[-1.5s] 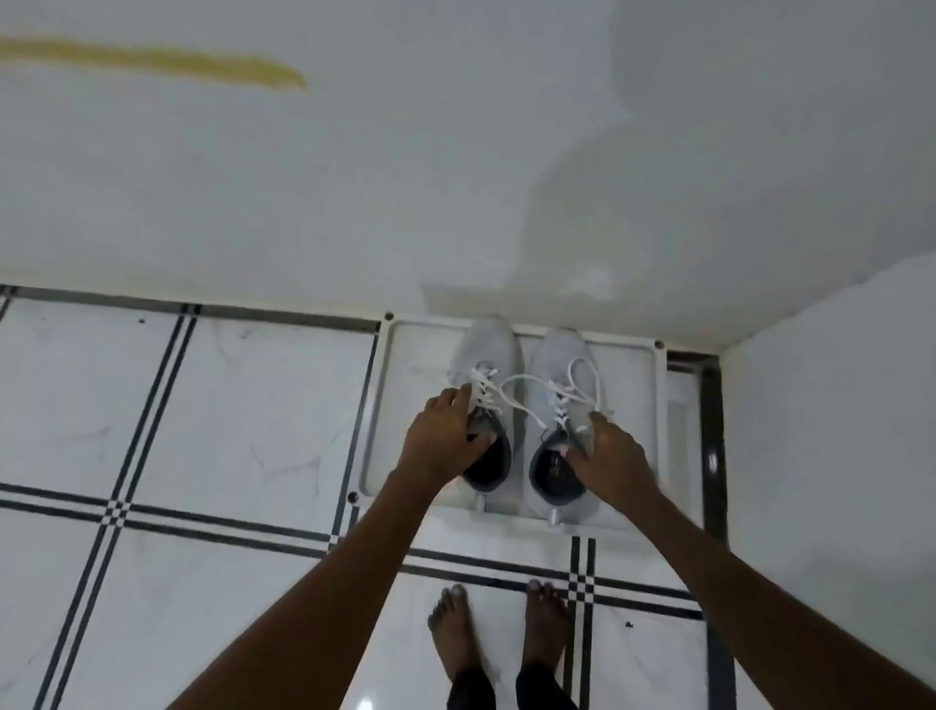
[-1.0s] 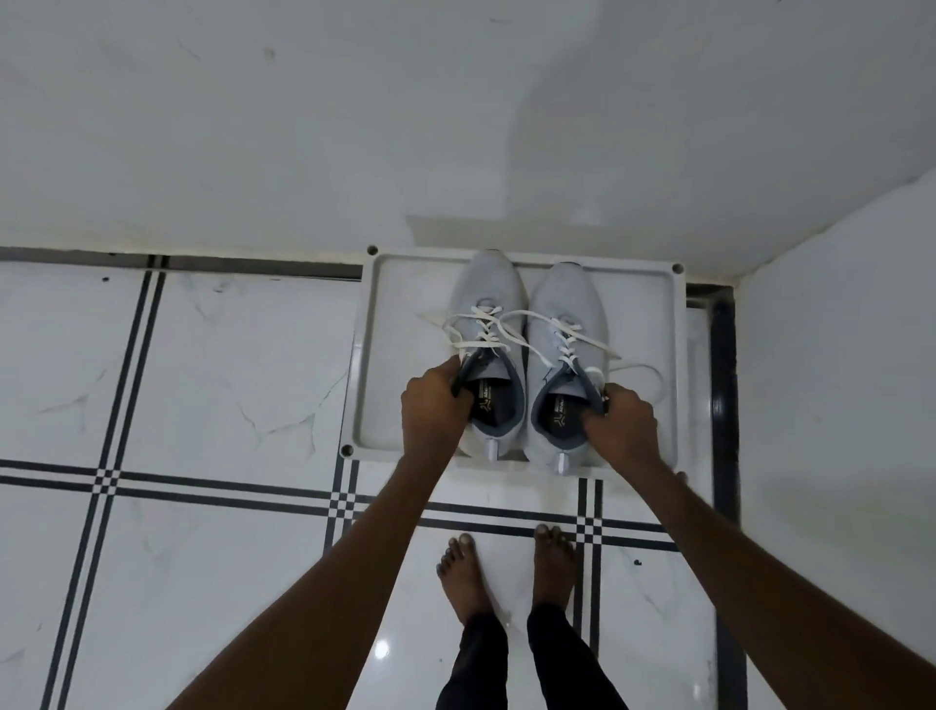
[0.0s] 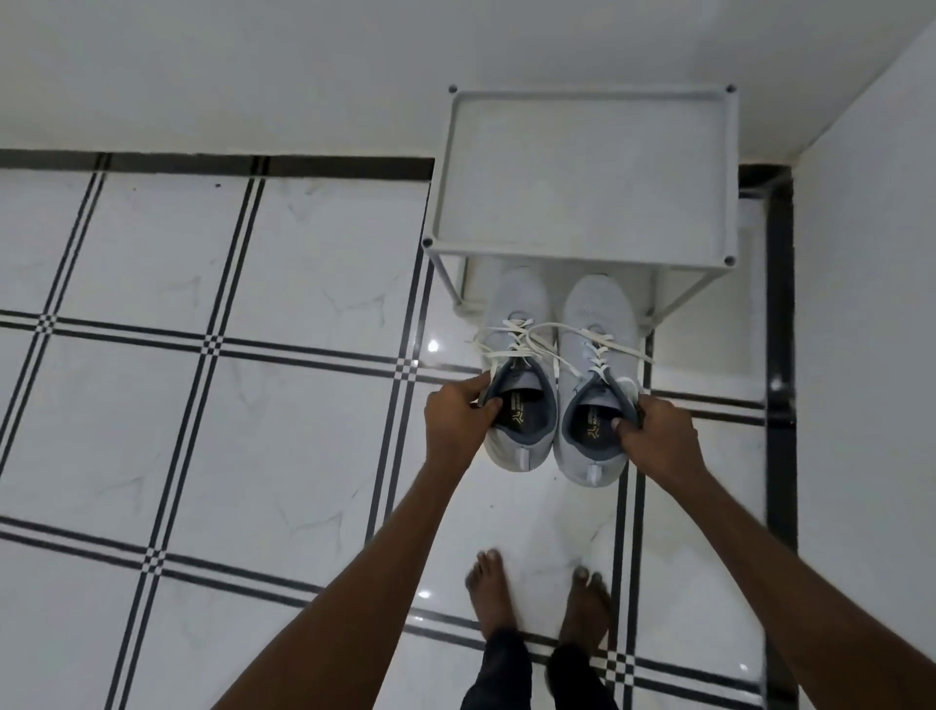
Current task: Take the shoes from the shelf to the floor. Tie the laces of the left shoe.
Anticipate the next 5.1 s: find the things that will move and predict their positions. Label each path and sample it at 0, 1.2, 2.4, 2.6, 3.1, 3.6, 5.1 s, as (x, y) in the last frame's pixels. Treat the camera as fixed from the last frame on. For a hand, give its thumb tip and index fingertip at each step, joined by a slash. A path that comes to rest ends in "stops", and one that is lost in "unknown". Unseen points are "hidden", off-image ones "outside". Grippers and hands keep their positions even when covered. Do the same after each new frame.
gray sneaker with white laces: (519, 366) (477, 409) (472, 411) (465, 409) (450, 404) (450, 408) (445, 415)
gray sneaker with white laces: (597, 379) (528, 406) (522, 417) stops
left hand: (498, 403)/(503, 383) (460, 431)/(461, 413) (443, 401)/(444, 403) (456, 410)/(453, 410) (415, 407)/(424, 411) (410, 414)/(416, 422) (424, 384)/(429, 384)
right hand: (618, 420)/(627, 423) (522, 419)/(543, 399) (479, 399)/(485, 410) (471, 397)/(475, 404) (478, 391)/(470, 398) (483, 387)/(475, 393) (452, 374)/(449, 376)

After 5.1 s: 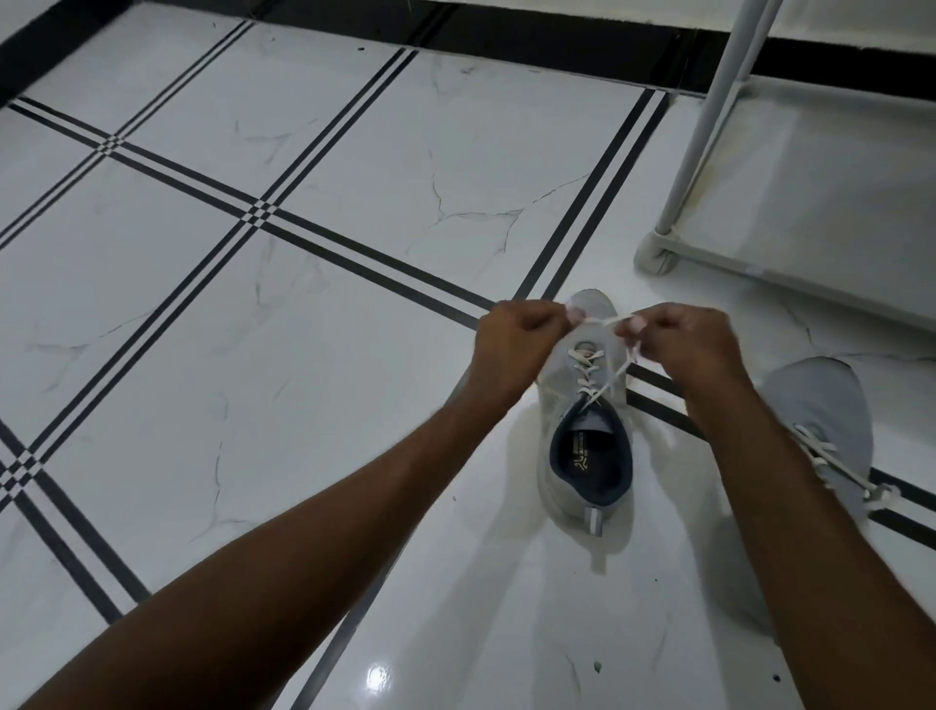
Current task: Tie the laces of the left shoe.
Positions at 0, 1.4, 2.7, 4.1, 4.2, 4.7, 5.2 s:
left hand: (574, 315)/(581, 322) (577, 338)/(582, 336) (567, 390)/(565, 397) (544, 373)/(541, 389) (538, 380)/(549, 387) (582, 346)/(591, 346) (587, 368)/(596, 359)
right hand: (631, 329)/(624, 330) (661, 390)/(651, 388) (615, 405)/(609, 403) (630, 411)/(618, 409) (627, 402)/(615, 400) (608, 368)/(601, 360) (600, 363)/(592, 341)

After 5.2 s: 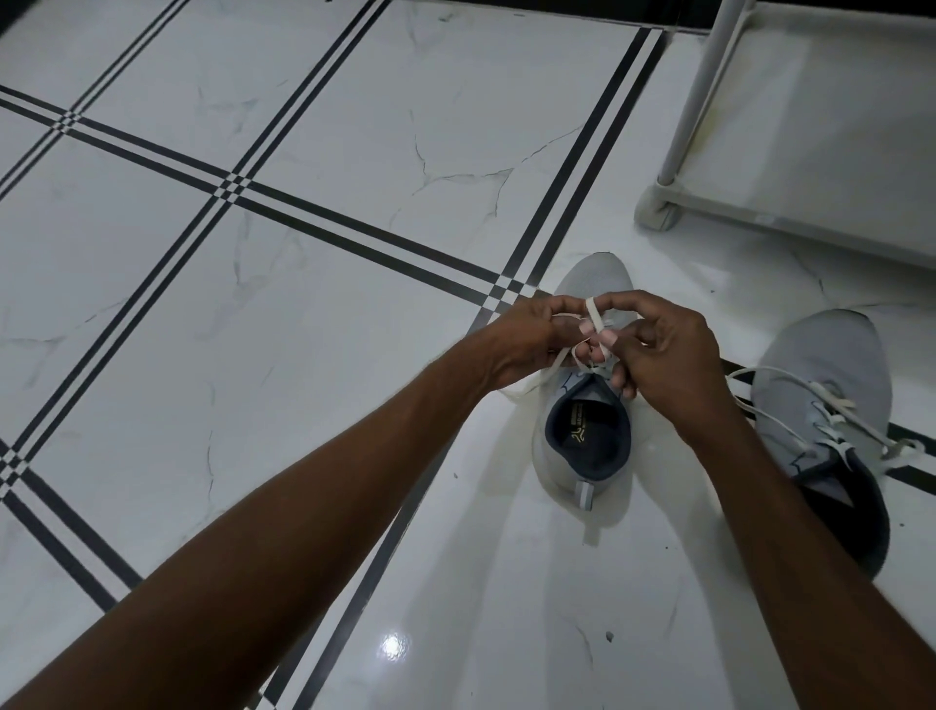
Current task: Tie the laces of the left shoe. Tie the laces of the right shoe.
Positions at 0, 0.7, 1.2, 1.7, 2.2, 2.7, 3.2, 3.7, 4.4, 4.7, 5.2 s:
gray sneaker with white laces: (825, 436) (825, 436) (825, 436) (825, 436) (825, 436) (825, 436) (825, 436) (825, 436) (868, 466) stops
left hand: (589, 333)/(598, 324) (590, 337)/(594, 349) (585, 332)/(589, 335) (520, 391)/(530, 404) (546, 330)/(556, 336) (547, 331)/(560, 337) (522, 396)/(535, 394) (555, 312)/(561, 327) (812, 456)/(805, 434) (740, 400)/(735, 396) (797, 404)/(777, 415)
right hand: (604, 327)/(595, 304) (608, 347)/(613, 332) (605, 356)/(593, 347) (650, 376)/(643, 373) (634, 318)/(632, 309) (644, 330)/(633, 331) (627, 354)/(612, 355) (654, 319)/(650, 332) (891, 481)/(887, 479) outside (898, 443)/(870, 464)

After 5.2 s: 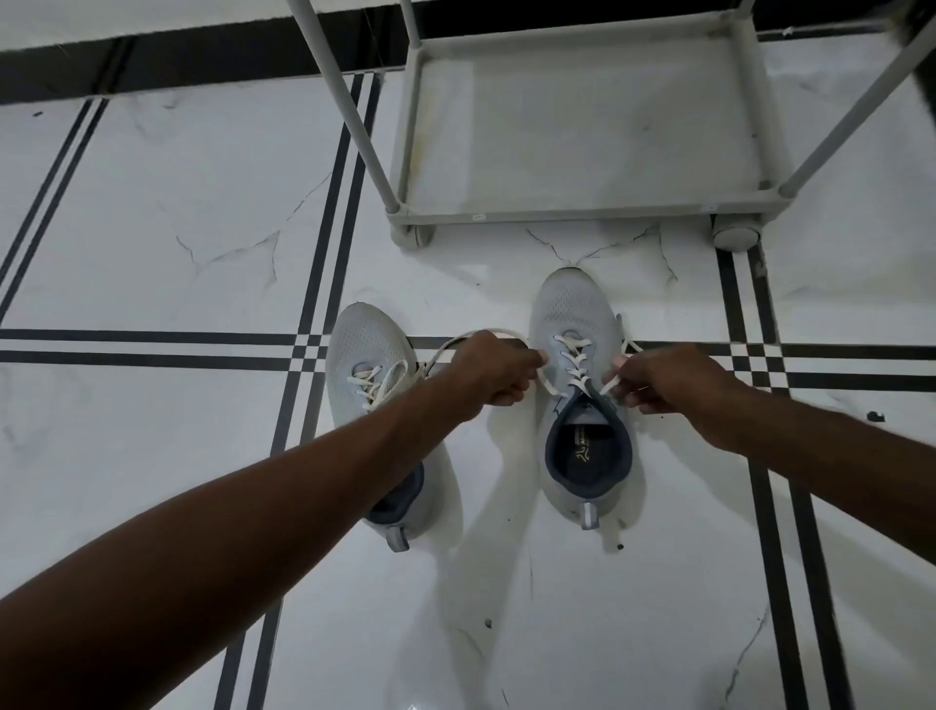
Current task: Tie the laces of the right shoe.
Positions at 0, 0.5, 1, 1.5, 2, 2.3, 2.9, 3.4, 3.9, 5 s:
gray sneaker with white laces: (581, 395) (581, 401) (579, 410) (582, 408) (578, 411) stops
left hand: (542, 360)/(533, 375) (538, 362)/(552, 366) (511, 373)/(522, 381) (609, 320)/(605, 345) (556, 328)/(554, 328) (561, 306)/(574, 303) (528, 382)/(509, 346) (498, 417)/(514, 424) (489, 419)/(490, 421) (563, 368)/(575, 356)
right hand: (615, 362)/(609, 385) (635, 366)/(625, 365) (622, 340)/(606, 356) (600, 273)/(581, 287) (585, 332)/(555, 339) (585, 321)/(577, 329) (616, 391)/(596, 374) (656, 418)/(638, 420) (651, 409)/(640, 419) (589, 362)/(567, 344)

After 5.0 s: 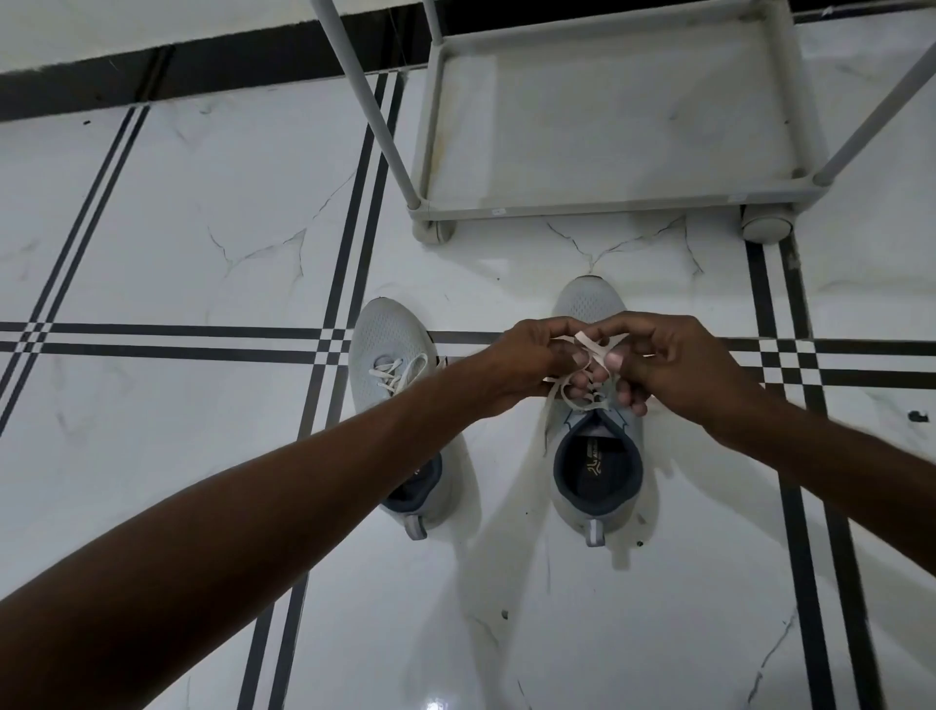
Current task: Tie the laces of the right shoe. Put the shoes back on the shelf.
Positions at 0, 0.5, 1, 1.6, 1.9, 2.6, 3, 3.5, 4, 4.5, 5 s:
gray sneaker with white laces: (594, 408) (594, 408) (594, 406) (596, 406) (590, 407) (591, 404) (590, 404) (589, 404) (587, 407) (541, 392) (527, 374)
left hand: (582, 362)/(594, 350) (580, 370)/(601, 368) (594, 368)/(593, 381) (585, 372)/(582, 371) (534, 425)/(531, 442) (558, 356)/(572, 373) (557, 388)/(564, 412) (538, 423)/(541, 429) (492, 352)/(499, 347) (400, 473)/(392, 427) (403, 464)/(407, 435)
right hand: (608, 355)/(585, 337) (598, 366)/(582, 346) (607, 370)/(611, 364) (624, 377)/(619, 376) (678, 385)/(666, 380) (641, 338)/(631, 330) (643, 342)/(635, 340) (641, 338)/(640, 354) (617, 362)/(634, 346) (554, 434)/(574, 376) (550, 413)/(600, 326)

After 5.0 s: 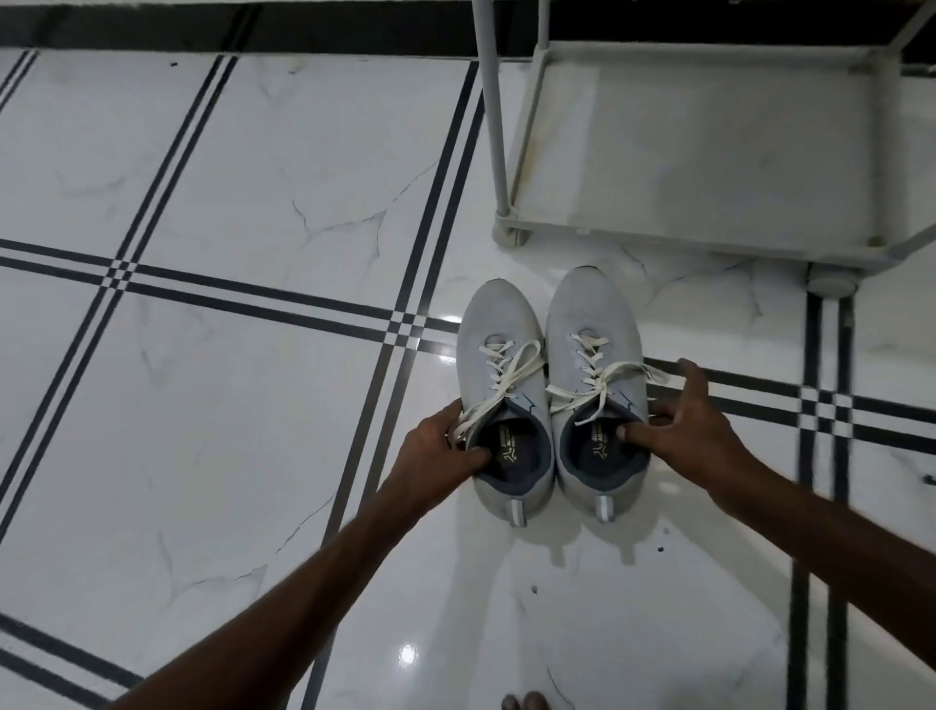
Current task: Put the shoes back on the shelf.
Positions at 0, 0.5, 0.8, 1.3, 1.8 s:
gray sneaker with white laces: (597, 392) (919, 69) hidden hidden outside
left hand: (483, 457)/(486, 431) (389, 344)/(401, 249) unknown
right hand: (617, 432)/(671, 359) outside unknown

